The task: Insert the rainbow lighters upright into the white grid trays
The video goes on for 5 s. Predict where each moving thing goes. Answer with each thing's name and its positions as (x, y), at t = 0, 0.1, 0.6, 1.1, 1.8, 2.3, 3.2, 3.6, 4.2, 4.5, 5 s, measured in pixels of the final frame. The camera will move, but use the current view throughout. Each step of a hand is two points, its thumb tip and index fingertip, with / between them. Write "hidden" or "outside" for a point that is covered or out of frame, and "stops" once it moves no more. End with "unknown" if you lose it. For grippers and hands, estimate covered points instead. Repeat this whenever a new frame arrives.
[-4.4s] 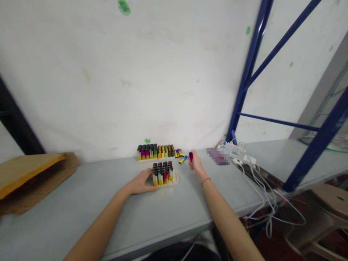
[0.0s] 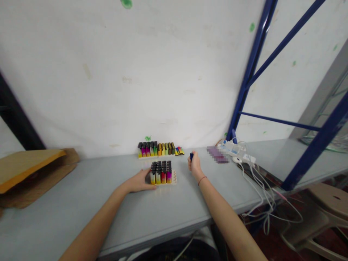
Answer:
blue and yellow lighter: (191, 157) (192, 157) (193, 156) (179, 160) (173, 165) stops
red and yellow lighter: (180, 151) (180, 151) (180, 151) (180, 151) (180, 151) (181, 152) (189, 153) (189, 156) (192, 156) stops
right hand: (193, 152)/(191, 159) (193, 152)/(191, 159) (193, 153)/(192, 159) (176, 159)/(178, 160) (184, 162)/(180, 154) (182, 156)/(180, 156) (187, 151)/(187, 154) (190, 148)/(187, 158) (193, 152)/(191, 158) stops

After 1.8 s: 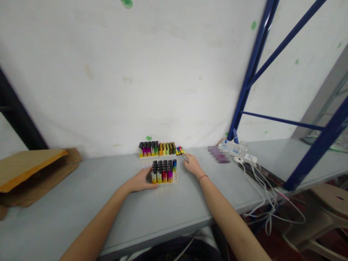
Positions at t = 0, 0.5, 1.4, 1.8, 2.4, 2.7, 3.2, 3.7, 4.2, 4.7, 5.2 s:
red and yellow lighter: (181, 150) (182, 152) (190, 153) (190, 156) (193, 156) (194, 156) (193, 155) (180, 158) (175, 162) stops
right hand: (185, 161)/(181, 154) (183, 156)/(181, 156) (188, 151)/(188, 154) (191, 148)/(188, 158) (194, 152)/(192, 158) (194, 153)/(193, 158) (194, 153)/(192, 158) (178, 156)/(179, 156) (175, 162)/(174, 158) (185, 156)/(181, 151) (192, 156)/(189, 156)

